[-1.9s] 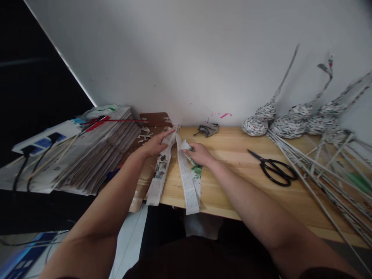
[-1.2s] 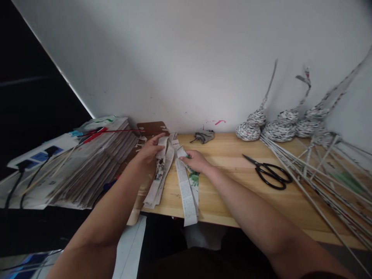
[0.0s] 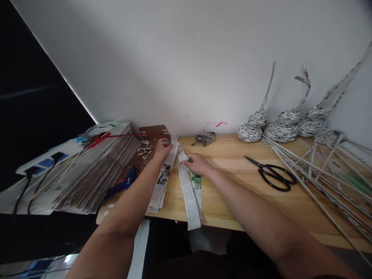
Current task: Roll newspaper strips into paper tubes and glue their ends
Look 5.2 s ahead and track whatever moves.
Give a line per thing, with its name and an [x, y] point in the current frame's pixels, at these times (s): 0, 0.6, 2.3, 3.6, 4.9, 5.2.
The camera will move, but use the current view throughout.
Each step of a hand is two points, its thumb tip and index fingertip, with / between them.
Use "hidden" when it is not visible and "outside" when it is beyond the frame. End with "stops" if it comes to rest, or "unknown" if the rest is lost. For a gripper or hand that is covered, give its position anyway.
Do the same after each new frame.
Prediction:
right hand: [181, 162]/[183, 165] [182, 162]/[183, 165] [190, 148]/[191, 149] [194, 142]/[195, 145] stops

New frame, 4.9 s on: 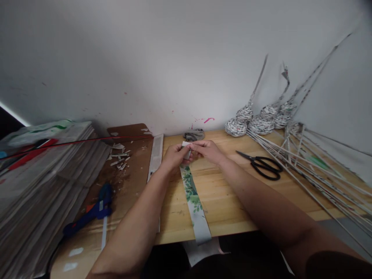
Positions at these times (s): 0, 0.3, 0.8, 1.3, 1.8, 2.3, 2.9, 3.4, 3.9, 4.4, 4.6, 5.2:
left hand: [194, 145]/[193, 150] [194, 147]/[194, 150] [192, 147]/[192, 148] [192, 146]/[193, 148] [199, 149]/[200, 150] [202, 148]/[201, 153] [202, 149]/[201, 152] [202, 151]/[202, 153] [203, 152]/[202, 156] [200, 145]/[196, 146] [202, 147]/[197, 147] [204, 156]/[199, 143]
right hand: [190, 146]/[186, 146] [190, 145]/[188, 146] [192, 143]/[196, 141] [197, 143]/[198, 148] [201, 146]/[196, 149] [200, 146]/[196, 150] [201, 145]/[198, 151] [200, 146]/[199, 153] [199, 145]/[201, 152] [199, 149]/[199, 155] [198, 149]/[198, 155] [198, 148]/[201, 152]

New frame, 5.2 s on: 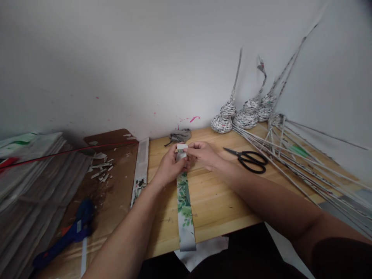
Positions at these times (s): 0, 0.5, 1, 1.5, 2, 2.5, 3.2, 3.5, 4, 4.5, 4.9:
left hand: [190, 157]/[185, 144] [189, 156]/[185, 143] [184, 147]/[186, 159] [186, 148]/[186, 158] [186, 148]/[187, 154] [184, 147]/[187, 154] [187, 154]/[188, 158] [184, 150]/[185, 153] [185, 152]/[186, 156] stops

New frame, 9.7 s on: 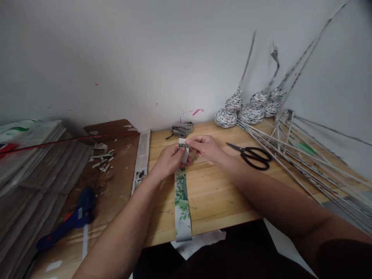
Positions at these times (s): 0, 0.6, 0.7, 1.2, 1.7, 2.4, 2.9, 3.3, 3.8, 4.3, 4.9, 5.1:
newspaper strip with green leaf print: [181, 195] [181, 192] [181, 193] [181, 193] [182, 193] [184, 193] [183, 193] [181, 194] [184, 193] [187, 188] stops
left hand: [188, 148]/[190, 153] [184, 142]/[184, 139] [185, 143]/[185, 138] [187, 146]/[187, 136] [188, 147]/[187, 134] [188, 146]/[187, 139] [187, 147]/[185, 138] [186, 154]/[184, 136] [188, 152]/[186, 140] [190, 152]/[188, 144] [186, 144]/[188, 141] [186, 144]/[187, 140]

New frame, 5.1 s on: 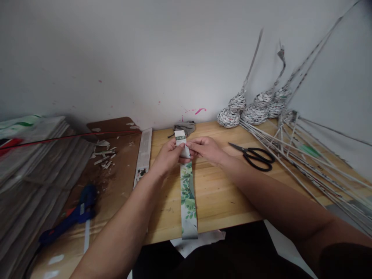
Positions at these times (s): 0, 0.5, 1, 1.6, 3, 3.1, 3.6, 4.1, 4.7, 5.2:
left hand: [188, 143]/[189, 139] [186, 139]/[190, 140] [188, 141]/[191, 147] [185, 139]/[188, 142] [190, 141]/[191, 146] [190, 141]/[192, 145] [190, 143]/[191, 146] [189, 145]/[192, 146] [189, 145]/[192, 138] [188, 147]/[189, 134]

